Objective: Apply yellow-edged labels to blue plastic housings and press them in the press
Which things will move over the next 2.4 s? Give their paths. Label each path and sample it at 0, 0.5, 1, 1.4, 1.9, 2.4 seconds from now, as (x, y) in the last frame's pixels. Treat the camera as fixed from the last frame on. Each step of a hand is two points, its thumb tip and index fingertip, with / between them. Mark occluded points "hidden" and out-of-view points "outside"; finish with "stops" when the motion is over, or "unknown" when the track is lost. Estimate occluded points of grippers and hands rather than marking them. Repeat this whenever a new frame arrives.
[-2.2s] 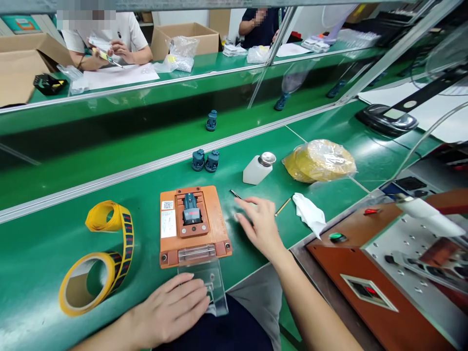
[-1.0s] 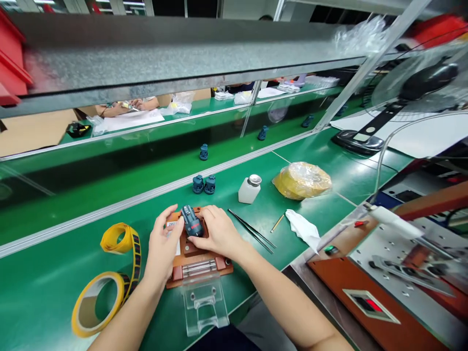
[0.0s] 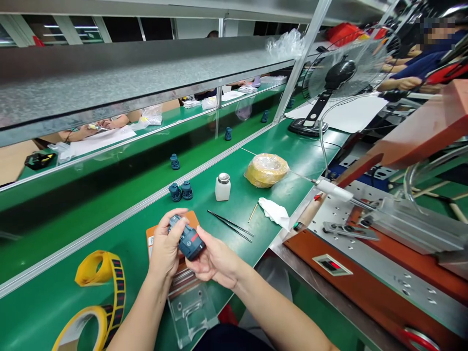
blue plastic housing: (187, 239) (181, 243) (188, 236) (197, 230) (211, 231) (229, 233)
left hand: (186, 218)/(184, 213) (184, 221)/(181, 229) (185, 215)/(182, 218) (191, 221)/(186, 208) (215, 236)/(200, 206) (242, 231)/(235, 219)
right hand: (196, 222)/(184, 248) (186, 241)/(186, 249) (190, 252)/(190, 230) (197, 250)/(201, 221) (219, 247)/(217, 224) (242, 249)/(237, 229)

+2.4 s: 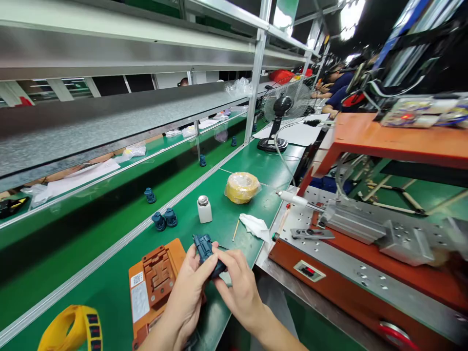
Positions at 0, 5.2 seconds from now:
blue plastic housing: (208, 255) outside
left hand: (216, 251)/(212, 240) outside/(397, 334)
right hand: (222, 270)/(213, 250) outside

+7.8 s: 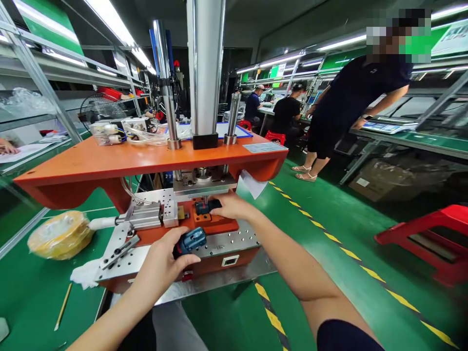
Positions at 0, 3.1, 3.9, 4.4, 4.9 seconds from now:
right hand: (212, 211)/(208, 204) outside unknown

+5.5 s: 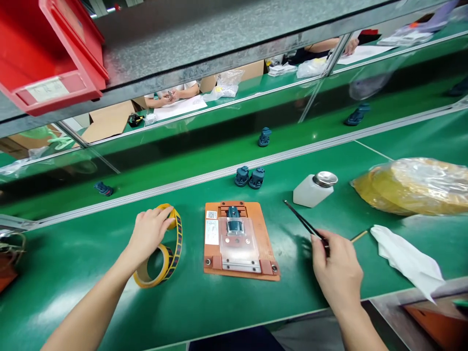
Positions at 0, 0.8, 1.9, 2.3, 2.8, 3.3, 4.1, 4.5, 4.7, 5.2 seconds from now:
black tweezers: (307, 225) (226, 205) (254, 191) (256, 194) (256, 193) (255, 193) (254, 192) (312, 210) (301, 234) (317, 240)
yellow roll of labels: (159, 253) (162, 263) (159, 255) stops
clear hinged jig lid: (238, 239) (238, 239) (238, 239) (238, 239) (238, 239) (238, 239) (238, 239) (238, 234) (252, 310) (246, 298)
left hand: (175, 218)/(177, 211) (174, 224)/(170, 226) (189, 213)/(180, 204) (224, 260)/(227, 241) (241, 273)/(246, 251) (244, 271)/(246, 246) (241, 271)/(244, 234) (242, 254)/(230, 215) (241, 314)/(260, 324) (239, 305)/(255, 303)
right hand: (312, 236)/(312, 230) (208, 211)/(211, 205) (238, 199)/(244, 200) (243, 200)/(248, 202) (244, 201)/(248, 202) (244, 202)/(247, 202) (241, 200)/(247, 201) (296, 223)/(295, 218) (306, 242)/(301, 232) (248, 240)/(234, 230)

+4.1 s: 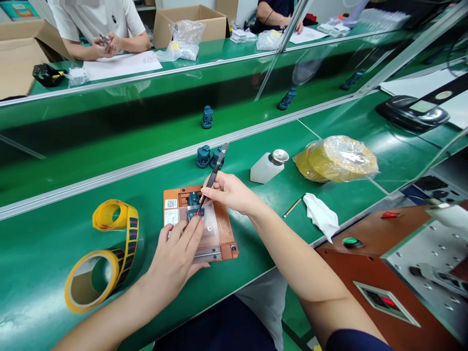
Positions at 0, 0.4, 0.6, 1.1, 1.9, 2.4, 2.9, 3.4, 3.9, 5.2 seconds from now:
blue plastic housing: (195, 207) (195, 207) (195, 207) (195, 207) (193, 207) (205, 213) (230, 212) (229, 214) (225, 224) (251, 220)
black tweezers: (214, 175) (266, 188) (254, 209) (267, 213) (267, 213) (267, 213) (267, 213) (267, 213) (267, 213) hidden
clear hinged jig lid: (199, 227) (198, 224) (212, 300) (206, 288) stops
left hand: (203, 258)/(204, 222) (202, 244)/(187, 207) (201, 308)/(219, 318) (200, 297)/(215, 290) (201, 299)/(216, 293) (197, 193)/(197, 178) (223, 198)/(223, 184) (226, 199)/(229, 184) (235, 200)/(229, 195) (241, 205)/(239, 187)
right hand: (199, 188)/(207, 186) (252, 203)/(251, 197) (259, 217)/(255, 208) (208, 227)/(194, 219) (192, 209)/(194, 195) (203, 235)/(210, 206) (233, 227)/(236, 227) (239, 217)/(237, 225) (245, 211)/(220, 232) (243, 244)/(258, 209)

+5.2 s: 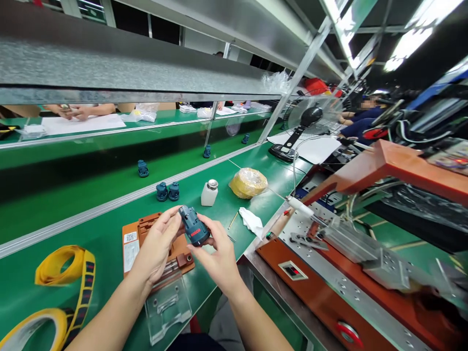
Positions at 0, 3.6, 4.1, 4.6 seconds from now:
blue plastic housing: (194, 227) hidden (243, 312) (246, 314)
right hand: (190, 245)/(195, 217) outside outside outside

